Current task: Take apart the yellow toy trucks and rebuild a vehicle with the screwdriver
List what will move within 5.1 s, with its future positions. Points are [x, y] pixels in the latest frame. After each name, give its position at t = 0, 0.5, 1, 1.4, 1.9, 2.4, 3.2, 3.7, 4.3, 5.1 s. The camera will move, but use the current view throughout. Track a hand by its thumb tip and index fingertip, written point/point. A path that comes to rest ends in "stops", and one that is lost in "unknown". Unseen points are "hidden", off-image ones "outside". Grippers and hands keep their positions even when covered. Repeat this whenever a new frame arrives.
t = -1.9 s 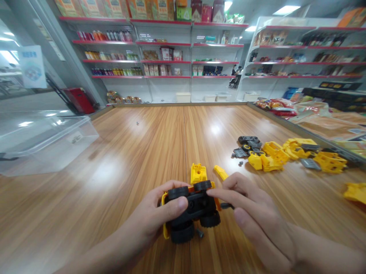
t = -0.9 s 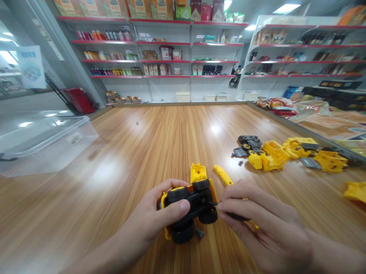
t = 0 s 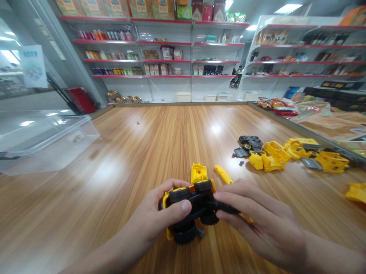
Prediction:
yellow toy truck with grey cab: [189, 211] [188, 211] [190, 210] [189, 204] [190, 205] [184, 198] [192, 200] [198, 209] [192, 200] [185, 209]
black screwdriver: [225, 207] [226, 197] [223, 203] [219, 200] [220, 196] [219, 196] [226, 206] hidden hidden [225, 207]
left hand: [189, 203]/[191, 192] [193, 207]/[191, 193] [196, 216]/[194, 192] [193, 208]/[193, 187] [195, 209]/[193, 188] [187, 215]/[184, 181] [176, 216]/[198, 204] [183, 226]/[213, 230] [180, 217]/[203, 209] [179, 231]/[189, 192]
right hand: [227, 214]/[218, 200] [221, 203]/[222, 187] [225, 209]/[218, 197] [230, 208]/[215, 194] [232, 203]/[218, 186] [214, 202]/[211, 193] [219, 193]/[210, 189] [217, 197]/[215, 197] [219, 197]/[216, 200] [221, 190]/[226, 221]

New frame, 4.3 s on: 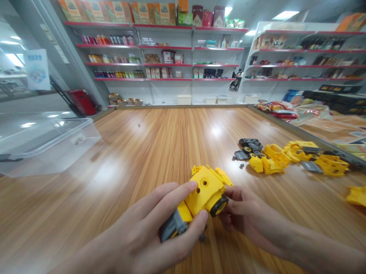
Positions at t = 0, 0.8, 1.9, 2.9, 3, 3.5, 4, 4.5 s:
yellow toy truck with grey cab: [193, 203] [186, 211] [175, 182] [177, 179] [180, 182] [190, 199] stops
black screwdriver: hidden [226, 210] [229, 204] [230, 190] [236, 190] [234, 209] [237, 207] [238, 214]
yellow crane base piece: [198, 169] [198, 169] [198, 169] [210, 183] [212, 181] [207, 196] [208, 195] [208, 192]
left hand: [181, 219]/[204, 212] [180, 234]/[190, 195] [167, 195]/[181, 184] [167, 187]/[174, 172] [169, 190]/[179, 173] [172, 207]/[201, 190] [173, 208]/[200, 188] [175, 208]/[199, 185]
right hand: [220, 200]/[217, 203] [222, 192]/[227, 224] [222, 210]/[219, 212] [222, 179]/[216, 178] [224, 178]/[219, 175] [221, 192]/[211, 188] [222, 192]/[209, 183] [214, 212]/[208, 196]

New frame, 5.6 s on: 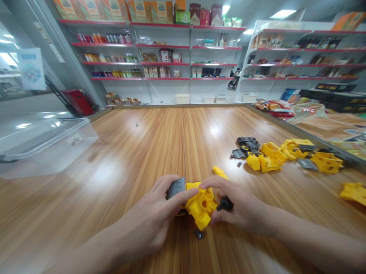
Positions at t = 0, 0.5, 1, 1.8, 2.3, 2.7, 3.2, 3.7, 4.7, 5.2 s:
yellow toy truck with grey cab: [184, 196] [189, 198] [186, 193] [181, 196] [183, 197] [192, 201] [190, 199] [188, 202] [196, 184] [197, 185]
black screwdriver: [225, 204] [221, 193] [230, 182] [223, 189] [228, 185] [218, 204] [225, 197] [227, 184] [219, 159] [219, 163]
yellow crane base piece: [202, 207] [202, 192] [198, 187] [192, 185] [194, 183] [202, 189] [199, 188] [197, 188] [209, 176] [208, 176]
grey plastic screw: [199, 205] [199, 205] [199, 205] hidden hidden hidden [204, 190] [199, 185] [211, 176] [210, 177]
left hand: [168, 209]/[199, 192] [169, 208]/[197, 193] [170, 201]/[191, 183] [182, 201]/[186, 189] [179, 208]/[190, 188] [187, 211]/[204, 200] [180, 212]/[203, 196] [185, 216]/[196, 191] [190, 197]/[203, 179] [190, 198]/[205, 179]
right hand: [210, 218]/[205, 190] [203, 206]/[208, 184] [219, 183]/[213, 178] [214, 192]/[215, 193] [216, 186]/[216, 186] [219, 201]/[209, 198] [216, 196]/[209, 190] [225, 187]/[218, 183] [220, 160]/[207, 148] [221, 164]/[214, 152]

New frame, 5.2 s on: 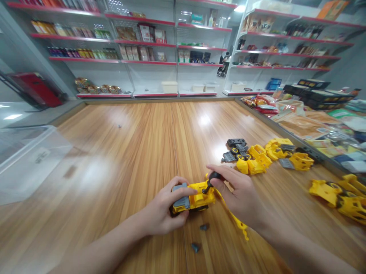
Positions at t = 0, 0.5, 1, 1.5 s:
black screwdriver: [213, 180] [208, 188] [208, 184] [209, 187]
left hand: [185, 213]/[200, 194] [185, 213]/[199, 194] [183, 213]/[197, 193] [187, 215]/[191, 191]
right hand: [215, 180]/[208, 168] [216, 192]/[202, 175] [214, 185]/[204, 173] [215, 188]/[206, 177]

